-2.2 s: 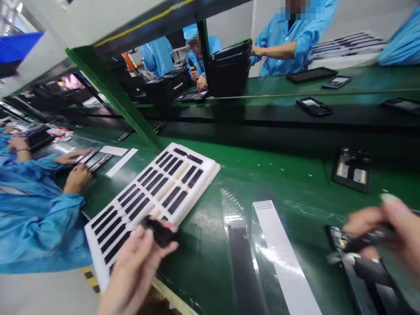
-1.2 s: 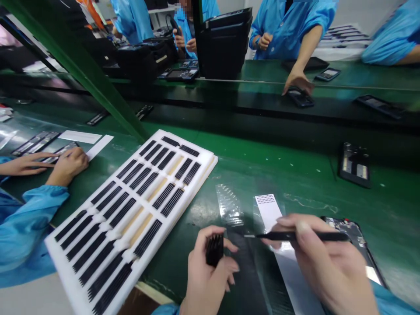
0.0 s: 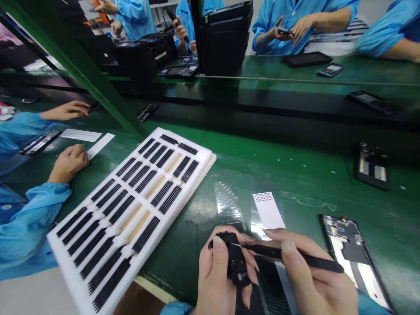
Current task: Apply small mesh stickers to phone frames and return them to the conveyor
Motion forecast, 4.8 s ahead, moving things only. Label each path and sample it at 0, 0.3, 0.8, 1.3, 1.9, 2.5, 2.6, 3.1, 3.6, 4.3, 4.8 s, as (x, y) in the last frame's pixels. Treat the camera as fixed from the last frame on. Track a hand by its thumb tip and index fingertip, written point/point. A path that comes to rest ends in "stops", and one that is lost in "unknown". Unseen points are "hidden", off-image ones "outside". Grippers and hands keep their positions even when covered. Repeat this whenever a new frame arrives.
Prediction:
black tweezers: (292, 256) (293, 264) (280, 203) (300, 187) (290, 186) (312, 201) (309, 203) (305, 208) (314, 212) (289, 193) (287, 198)
bunch of small black plastic phone parts: (234, 258) (234, 253) (234, 216) (254, 220) (256, 215) (252, 206) (255, 209) (256, 212) (261, 212) (252, 217) (254, 220)
left hand: (218, 233)/(243, 243) (233, 237)/(242, 236) (226, 220)/(236, 207) (233, 215)/(256, 201) (243, 211)/(259, 196) (249, 187)/(260, 201) (253, 190)/(266, 206) (251, 192)/(267, 207) (268, 211)/(276, 210) (231, 217)/(256, 202) (232, 219)/(252, 205)
right hand: (286, 243)/(261, 236) (290, 260)/(272, 244) (276, 193)/(269, 203) (299, 178)/(290, 187) (288, 179)/(280, 187) (307, 194)/(292, 200) (303, 196)/(288, 204) (298, 202)/(285, 211) (308, 206)/(293, 209) (286, 189)/(278, 197) (282, 196)/(273, 200)

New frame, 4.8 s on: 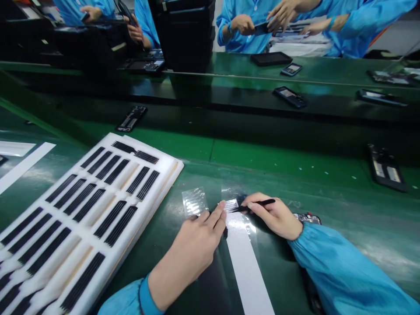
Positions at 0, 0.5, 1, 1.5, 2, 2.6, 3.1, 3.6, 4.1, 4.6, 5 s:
black tweezers: (255, 205) (253, 204) (252, 199) (250, 196) (270, 195) (251, 201) (253, 202) (254, 202) (255, 204) (253, 203) (318, 190)
bunch of small black plastic phone parts: (224, 232) (226, 233) (227, 235) (229, 237) (225, 234) hidden hidden hidden (227, 237) (227, 236) (223, 216)
white strip of mesh stickers: (246, 258) (244, 258) (245, 256) (247, 252) (252, 259) (253, 257) (247, 250) stops
left hand: (201, 235)/(224, 214) (205, 233)/(224, 215) (210, 233)/(224, 216) (210, 235)/(225, 216) (203, 236)/(222, 216) (204, 236)/(223, 216) (204, 239)/(223, 218) (205, 238)/(222, 218) (207, 236)/(223, 218) (206, 236)/(223, 218) (208, 222)/(223, 205)
right hand: (249, 203)/(242, 207) (244, 206)/(237, 209) (245, 201)/(239, 207) (244, 199)/(238, 204) (266, 193)/(254, 207) (246, 201)/(240, 209) (248, 202)/(241, 206) (248, 203)/(241, 208) (248, 207)/(240, 210) (246, 203)/(234, 203) (314, 185)/(298, 183)

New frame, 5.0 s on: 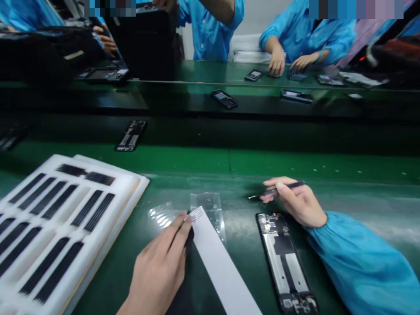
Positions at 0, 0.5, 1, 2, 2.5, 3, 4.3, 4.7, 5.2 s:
black tweezers: (277, 191) (292, 207) (289, 207) (298, 190) (292, 190) (293, 190) hidden hidden hidden
bunch of small black plastic phone parts: (190, 233) hidden hidden (314, 291) hidden hidden hidden hidden hidden
black and silver phone frame: (285, 262) (285, 262) (285, 262) (285, 262) (285, 262) (285, 262) (297, 211) (313, 176) (313, 176)
black and silver phone frame: (131, 136) (131, 136) (131, 136) (131, 136) (131, 136) (131, 136) (131, 136) (131, 136) (168, 169)
white strip of mesh stickers: (222, 264) (215, 258) stops
left hand: (174, 243)/(190, 220) (246, 246)/(263, 224) (244, 247)/(258, 221) (302, 308)/(303, 298) (292, 311)/(309, 296) (280, 312)/(311, 290) unknown
right hand: (273, 187)/(261, 186) (290, 204)/(282, 217) (287, 205)/(284, 221) (302, 179)/(287, 189) (292, 177)/(287, 188) (292, 177)/(287, 189) (294, 202)/(296, 206) (214, 151)/(219, 147) unknown

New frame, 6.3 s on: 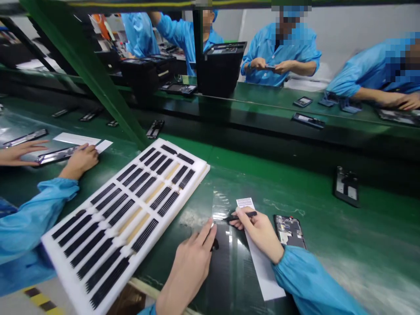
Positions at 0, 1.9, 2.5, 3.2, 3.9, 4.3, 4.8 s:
black tweezers: (240, 216) (318, 200) (263, 198) (265, 200) (269, 186) (266, 189) (270, 189)
bunch of small black plastic phone parts: (215, 242) (206, 228) (239, 220) (241, 223) (241, 223) (241, 228) (240, 229)
white strip of mesh stickers: (261, 249) (261, 249) (261, 248) (260, 243) (257, 233) (255, 234) (252, 232)
left hand: (203, 249)/(216, 229) (210, 218)/(215, 213) (224, 221)/(242, 209) (225, 223)/(240, 209) (225, 226)/(240, 210) (225, 230)/(240, 215) (224, 229)/(241, 218)
right hand: (236, 209)/(232, 217) (308, 192)/(292, 194) (264, 192)/(257, 200) (261, 201)/(255, 203) (268, 180)/(260, 188) (265, 184)/(257, 197) (268, 182)/(263, 193)

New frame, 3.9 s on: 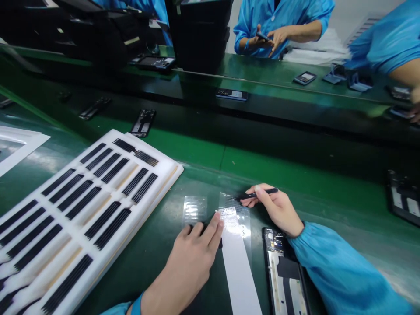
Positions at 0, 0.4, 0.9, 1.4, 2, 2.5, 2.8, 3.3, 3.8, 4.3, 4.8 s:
black tweezers: (257, 194) (252, 199) (257, 199) (258, 200) (261, 228) (256, 230) (256, 231) (252, 215) (252, 221) (253, 222) (253, 225)
bunch of small black plastic phone parts: (220, 242) (219, 249) (218, 251) (219, 249) (219, 242) (219, 246) (219, 248) (223, 252) stops
white strip of mesh stickers: (237, 262) (233, 265) (229, 266) (234, 275) stops
left hand: (199, 248)/(220, 223) (198, 253)/(220, 229) (197, 253)/(221, 234) (198, 251)/(221, 233) (223, 246)/(229, 254) (225, 248)/(234, 248) (222, 248)/(232, 261) (213, 253)/(228, 236) (200, 251)/(221, 231) stops
right hand: (255, 188)/(246, 196) (251, 193)/(241, 208) (256, 190)/(249, 202) (256, 192)/(250, 202) (257, 219)/(242, 228) (250, 223)/(236, 232) (251, 226)/(236, 235) (251, 208)/(243, 223) (248, 218)/(239, 224) (247, 221)/(239, 225) (248, 225)/(235, 225)

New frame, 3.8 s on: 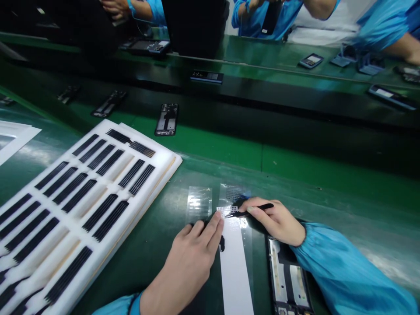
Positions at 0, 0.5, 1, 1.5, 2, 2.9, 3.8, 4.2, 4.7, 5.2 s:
black tweezers: (253, 210) (254, 211) (254, 214) (257, 218) (257, 221) (254, 215) (309, 229) (306, 227) (320, 231) (328, 205)
bunch of small black plastic phone parts: (222, 243) (223, 243) (223, 242) (223, 243) (223, 243) (223, 243) (201, 219) (216, 232) (237, 266) outside
left hand: (201, 240)/(222, 221) (199, 243)/(222, 220) (201, 243)/(222, 221) (202, 244)/(222, 222) (202, 243)/(221, 223) (202, 243)/(222, 222) (212, 223)/(214, 214) (220, 231)/(229, 234) (238, 268)/(256, 253) outside
right hand: (249, 207)/(240, 213) (248, 211)/(239, 215) (249, 214)/(236, 215) (250, 218)/(236, 219) (249, 221)/(237, 222) (249, 215)/(237, 213) (312, 225)/(292, 239) (307, 223)/(287, 235) (327, 226)/(304, 221) (343, 194)/(313, 199)

